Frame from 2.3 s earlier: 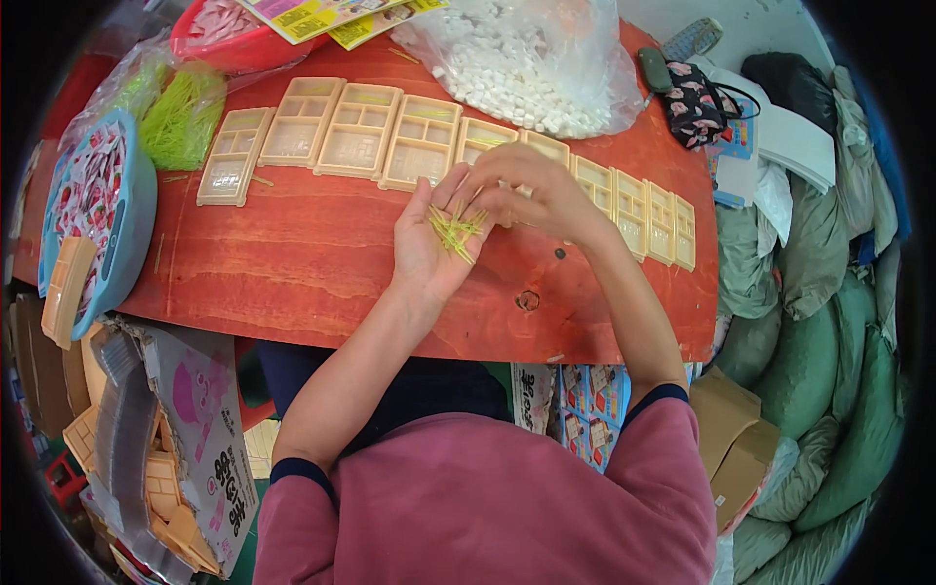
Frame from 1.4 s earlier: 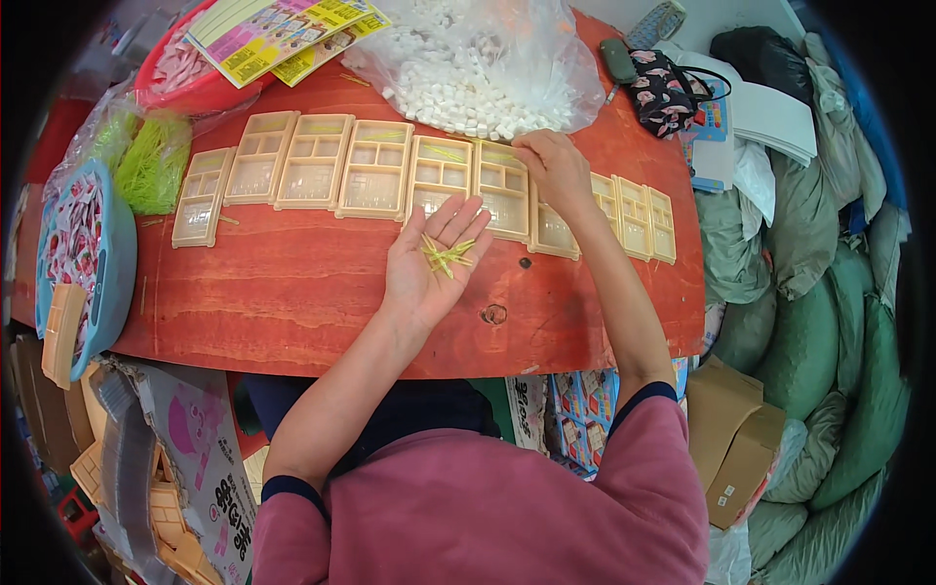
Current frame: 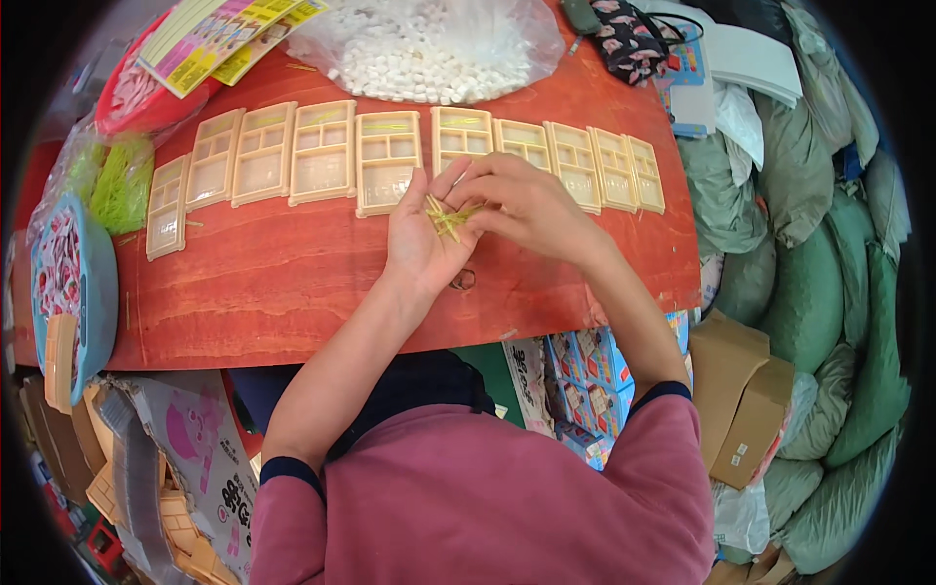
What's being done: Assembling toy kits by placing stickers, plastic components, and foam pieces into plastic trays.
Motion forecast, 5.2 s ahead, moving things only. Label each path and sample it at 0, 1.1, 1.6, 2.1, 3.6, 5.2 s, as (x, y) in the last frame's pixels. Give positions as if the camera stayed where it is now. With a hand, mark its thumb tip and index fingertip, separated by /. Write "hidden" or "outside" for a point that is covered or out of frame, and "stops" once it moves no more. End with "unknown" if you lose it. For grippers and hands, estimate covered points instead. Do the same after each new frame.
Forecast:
bunch of yellow-green plastic sticks: (446, 221) (510, 243) (508, 241) (513, 247) (517, 253) hidden
left hand: (417, 170)/(468, 162) (483, 181)/(533, 190) (479, 181)/(547, 199) (477, 178)/(554, 199) (475, 182)/(543, 203) (287, 203)/(306, 200)
right hand: (481, 210)/(471, 194) (527, 241)/(511, 225) (534, 247)/(525, 235) (530, 246)/(526, 233) (641, 142)/(641, 140) (334, 216)/(319, 198)

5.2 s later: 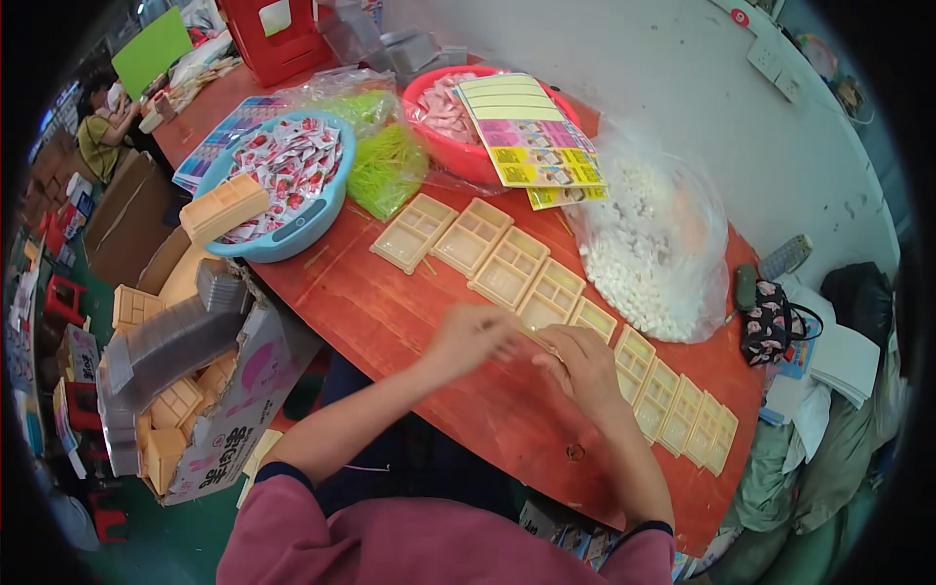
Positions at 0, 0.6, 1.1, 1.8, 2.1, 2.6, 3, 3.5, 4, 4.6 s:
bunch of pink packets: hidden hidden hidden (442, 79) (498, 138) (456, 278) (396, 283) (402, 273) (418, 270) (455, 283)
left hand: (509, 320)/(518, 326) (416, 129)/(413, 106) (455, 139)/(455, 121) (435, 68)/(424, 58) (485, 116)/(488, 107) (443, 255)/(450, 242) (380, 264)/(388, 249) (390, 255)/(398, 240) (399, 254)/(408, 241) (438, 264)/(446, 249)
right hand: (541, 357)/(543, 340) outside (441, 403)/(431, 396) (468, 370)/(461, 374) (562, 225)/(556, 226) (480, 246)/(484, 251) (441, 200)/(442, 204) (427, 259)/(434, 263) (502, 210)/(501, 210) (485, 264)/(483, 264)

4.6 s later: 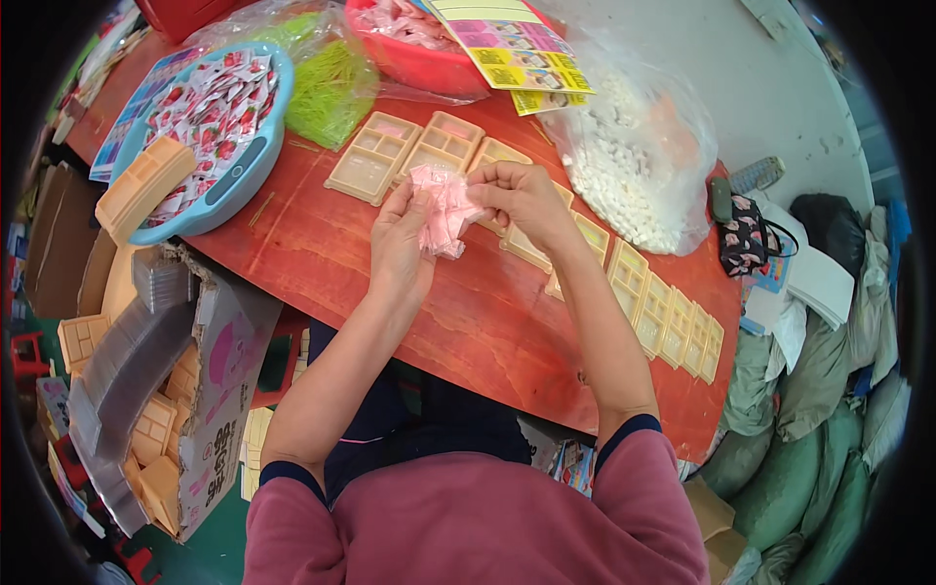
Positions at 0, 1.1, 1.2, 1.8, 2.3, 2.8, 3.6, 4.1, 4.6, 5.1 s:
bunch of pink packets: (443, 209) (501, 251) (502, 255) (500, 256) (498, 254) (475, 261) (438, 271) (461, 264) (531, 308) (550, 282)
small pink packet: hidden (536, 208) (568, 187) (550, 193) stops
left hand: (422, 189)/(428, 171) (490, 222)/(496, 208) (494, 228)/(501, 213) (491, 227)/(498, 212) (483, 224)/(494, 213) (456, 234)/(466, 218) (419, 246)/(429, 229) (447, 232)/(457, 218) (539, 279)/(543, 269) (558, 257)/(558, 245)
right hand: (478, 185)/(473, 184) (552, 193)/(548, 190) (580, 183)/(578, 181) (563, 193)/(569, 198) (544, 126)/(549, 127) (534, 141)/(541, 133) (422, 134)/(425, 121) (465, 223)/(465, 211) (606, 231)/(603, 236) (578, 305)/(580, 304)

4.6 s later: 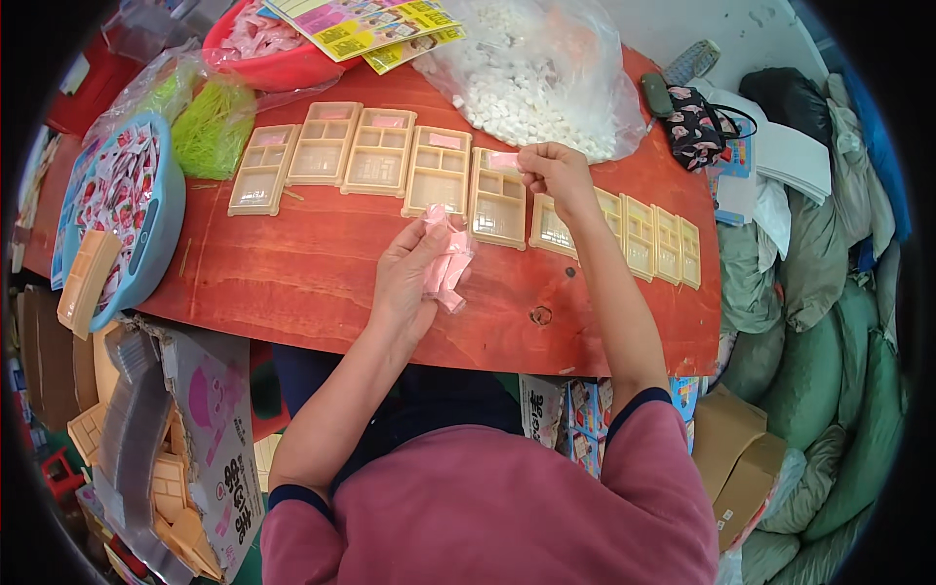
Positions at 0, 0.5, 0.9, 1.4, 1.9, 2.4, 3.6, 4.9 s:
bunch of pink packets: (446, 260) (462, 227) (488, 217) (512, 220) (526, 219) (570, 233) (554, 219) (572, 227)
small pink packet: hidden (477, 262) (560, 179) stops
left hand: (442, 228)/(448, 216) (458, 198)/(461, 187) (481, 194)/(483, 183) (518, 208)/(510, 193) (528, 201)/(524, 194) (570, 214)/(571, 210) (554, 203)/(551, 191) (573, 209)/(570, 201)
right hand: (514, 155)/(515, 161) (500, 241)/(505, 239) (574, 181)/(571, 179) (575, 180)/(576, 167) (562, 196)/(557, 193) (592, 231)/(592, 228) (616, 197)/(616, 202) (626, 224)/(626, 226)

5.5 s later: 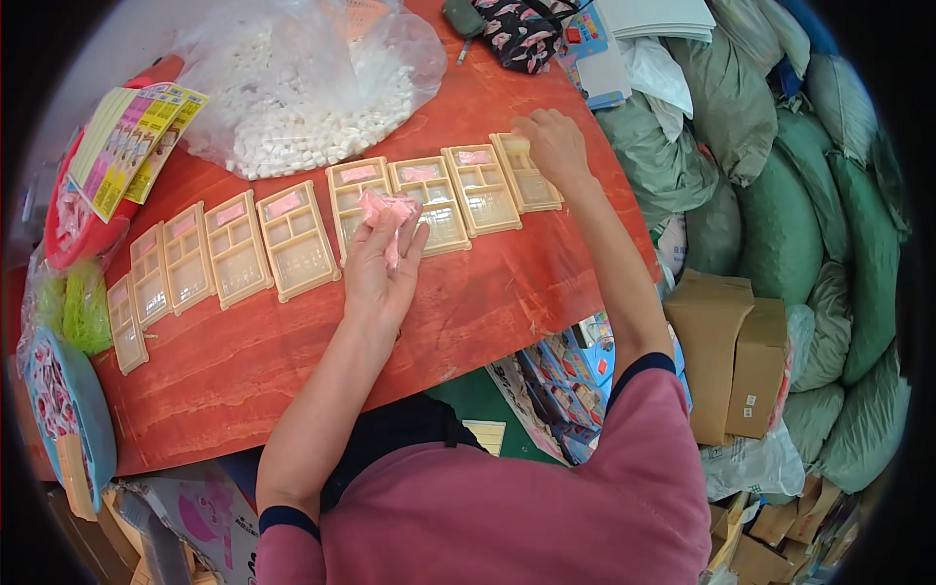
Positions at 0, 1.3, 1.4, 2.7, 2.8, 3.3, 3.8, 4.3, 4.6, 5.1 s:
bunch of pink packets: (390, 221) (453, 253) (454, 253) hidden hidden hidden hidden hidden hidden hidden
bunch of strawberry sachets: hidden hidden hidden hidden hidden hidden hidden (123, 366) (151, 365) (147, 393)
left hand: (387, 213)/(382, 203) (448, 236)/(458, 234) (448, 237)/(459, 233) unknown
right hand: (526, 129)/(522, 121) (573, 133)/(573, 134) (570, 133)/(571, 134) (369, 332)/(365, 328) (353, 340)/(349, 336) (348, 341)/(342, 336) (284, 338)/(282, 333) (119, 352)/(121, 340) (140, 254)/(142, 250) (132, 268)/(136, 263)

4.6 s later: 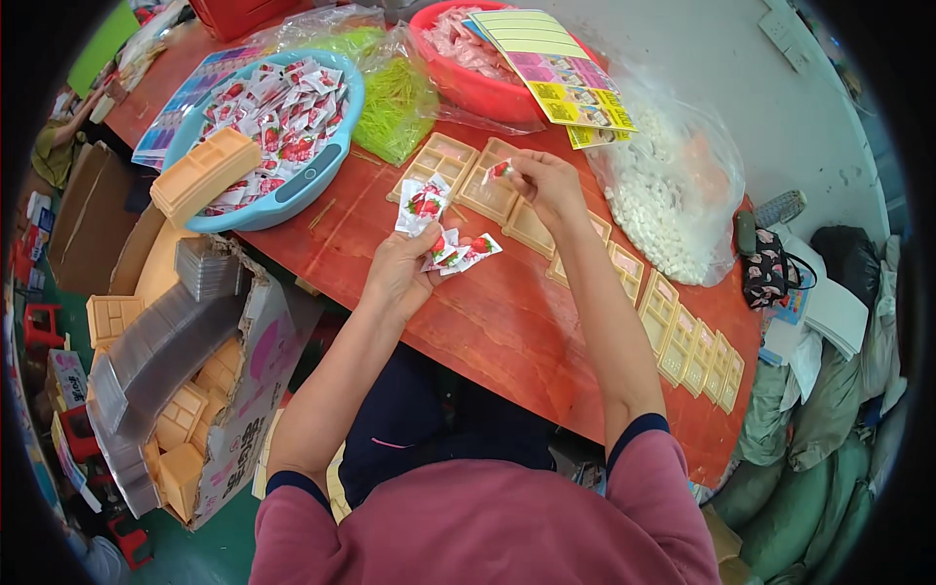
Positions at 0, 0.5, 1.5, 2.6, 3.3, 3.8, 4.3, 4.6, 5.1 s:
bunch of strawberry sachets: (439, 230) (405, 238) (440, 223) (495, 254) (537, 300) (543, 293) (544, 294) (560, 314) (571, 307)
strawberry sachet: (499, 171) (449, 150) stops
strawberry sachet: hidden hidden hidden hidden (552, 254) (593, 215) stops
strawberry sachet: hidden hidden hidden hidden hidden hidden hidden (578, 278) (619, 257)
left hand: (433, 221)/(444, 213) (396, 231)/(404, 219) (442, 215)/(451, 206) (498, 244)/(506, 241) (548, 275)/(552, 278) (547, 274)/(552, 275) (551, 277)/(555, 276) (573, 289)/(574, 288) (579, 285)/(587, 286)
right hand: (512, 159)/(510, 157) (464, 147)/(469, 148) (526, 148)/(526, 150) (569, 177)/(565, 180) (563, 224)/(559, 227) (608, 218)/(607, 212) (608, 230)/(602, 217) (605, 262)/(600, 259) (634, 256)/(632, 256)

